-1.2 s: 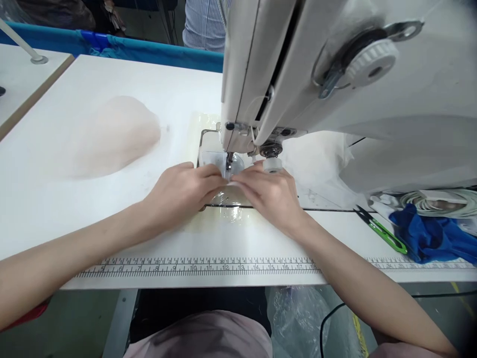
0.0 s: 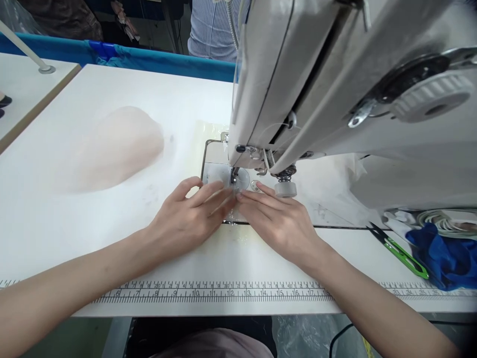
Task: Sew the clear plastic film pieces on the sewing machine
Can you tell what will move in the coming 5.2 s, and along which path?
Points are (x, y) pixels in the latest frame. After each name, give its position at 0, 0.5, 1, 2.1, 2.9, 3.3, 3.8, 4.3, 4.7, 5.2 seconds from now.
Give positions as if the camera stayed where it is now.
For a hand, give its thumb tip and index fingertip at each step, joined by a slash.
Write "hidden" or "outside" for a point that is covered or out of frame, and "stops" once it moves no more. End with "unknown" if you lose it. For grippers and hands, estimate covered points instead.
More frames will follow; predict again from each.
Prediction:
translucent film piece: (233, 202) (233, 199) (233, 196) (232, 192) (232, 187) (230, 197) (235, 194) (235, 195) (235, 192) (233, 208)
left hand: (222, 207)/(240, 200) (223, 208)/(237, 200) (224, 200)/(236, 193) (224, 192)/(235, 185) (229, 200)/(230, 180) (224, 199)/(223, 193) (231, 209)/(236, 191) (234, 211)/(236, 189) (234, 209)/(236, 187) (225, 220)/(227, 216)
right hand: (252, 207)/(242, 211) (252, 206)/(240, 210) (255, 198)/(237, 195) (249, 199)/(238, 188) (254, 197)/(239, 186) (252, 202)/(234, 204) (250, 196)/(241, 191) (247, 195)/(241, 179) (246, 194)/(243, 176) (233, 240)/(240, 209)

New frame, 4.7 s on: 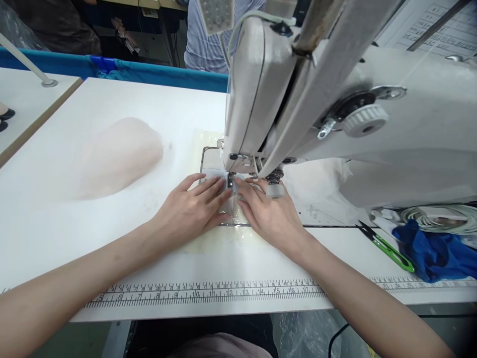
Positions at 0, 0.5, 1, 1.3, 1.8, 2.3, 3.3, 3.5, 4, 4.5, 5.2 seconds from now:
translucent film piece: (232, 196) (230, 210) (230, 209) (231, 208) (231, 199) (229, 196) (229, 193) (229, 188) (226, 199) (225, 245) (231, 253)
left hand: (232, 211)/(233, 191) (223, 222)/(225, 218) (220, 221)/(230, 208) (221, 221)/(229, 208) (222, 216)/(232, 202) (222, 214)/(231, 203) (227, 210)/(228, 191) (228, 206)/(229, 186) (230, 223)/(224, 209) (217, 207)/(209, 209) (233, 212)/(225, 217)
right hand: (243, 197)/(239, 181) (231, 241)/(237, 212) (242, 219)/(234, 217) (242, 218)/(234, 218) (245, 210)/(234, 209) (244, 206)/(232, 204) (236, 204)/(233, 194) (237, 203)/(234, 192) (249, 206)/(226, 196) (257, 217)/(248, 235) (233, 221)/(236, 222)

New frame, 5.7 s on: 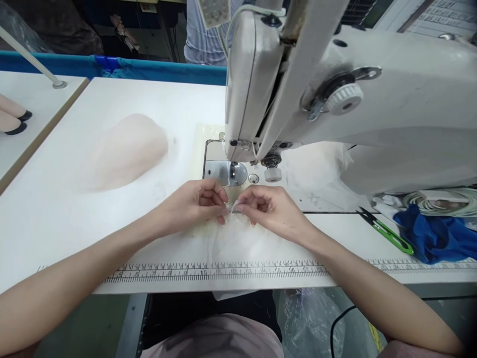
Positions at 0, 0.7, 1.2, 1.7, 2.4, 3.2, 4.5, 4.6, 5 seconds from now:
translucent film piece: (233, 241) (231, 237) (230, 238) (231, 238) (230, 235) (241, 249) (236, 209) stops
left hand: (231, 210)/(226, 205) (227, 200)/(230, 201) (226, 201)/(230, 201) (227, 200)/(230, 199) (225, 199)/(227, 200) (230, 212)/(229, 216) (227, 197)/(236, 188) stops
right hand: (235, 208)/(237, 208) (239, 205)/(235, 197) (244, 205)/(238, 207) (239, 205)/(234, 197) (241, 207)/(232, 194) (242, 209)/(242, 216) (250, 191)/(239, 178) stops

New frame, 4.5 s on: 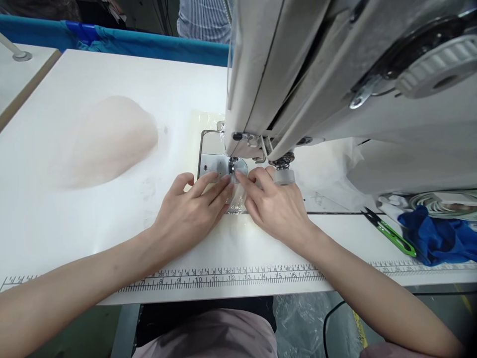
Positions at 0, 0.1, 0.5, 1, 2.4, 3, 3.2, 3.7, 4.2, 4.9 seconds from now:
translucent film piece: (236, 210) (236, 209) (237, 206) (239, 203) (237, 195) (236, 192) (234, 186) (233, 185) stops
right hand: (251, 190)/(238, 175) (250, 188)/(239, 173) (250, 186)/(239, 173) (250, 182)/(239, 167) (250, 188)/(242, 188) (250, 193)/(240, 192) (248, 188)/(240, 187) (249, 193)/(234, 182) (253, 191)/(234, 181) (251, 188)/(235, 175)

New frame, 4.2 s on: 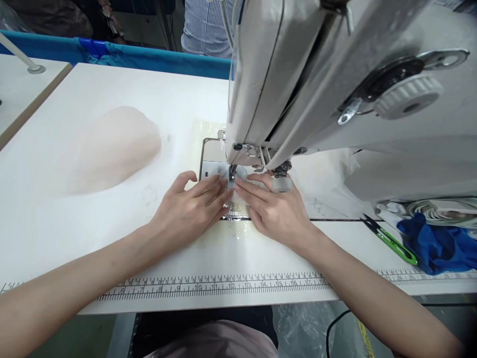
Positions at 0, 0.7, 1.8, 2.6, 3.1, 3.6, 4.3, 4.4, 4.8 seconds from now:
left hand: (226, 201)/(237, 189) (229, 198)/(235, 186) (227, 204)/(233, 188) (232, 210)/(234, 185) (226, 213)/(231, 193) (225, 199)/(232, 186) (230, 185)/(231, 187) (230, 186)/(231, 189) (221, 205)/(235, 198)
right hand: (253, 198)/(234, 187) (251, 195)/(236, 182) (254, 202)/(235, 198) (252, 199)/(237, 189) (249, 197)/(237, 190) (242, 191)/(237, 192) (242, 187)/(235, 182) (241, 187)/(235, 184) (240, 202)/(235, 204)

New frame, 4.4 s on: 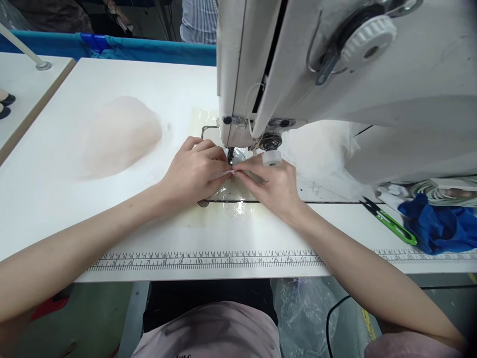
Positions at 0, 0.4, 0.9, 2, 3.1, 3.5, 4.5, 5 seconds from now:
translucent film piece: (232, 173) (230, 176) (230, 177) (228, 171) (217, 166) (137, 198) (126, 138) (126, 138)
left hand: (228, 169)/(229, 173) (219, 187)/(233, 181) (217, 189)/(233, 180) (221, 188)/(231, 177) (195, 161)/(201, 163) (113, 172)/(131, 170) (72, 89)/(83, 85) (241, 218)/(225, 221)
right hand: (238, 169)/(233, 168) (238, 183)/(233, 186) (242, 189)/(233, 187) (235, 188)/(233, 178) (245, 181)/(231, 167) (134, 169)/(149, 177) (176, 166)/(158, 159) (339, 176)/(322, 164)

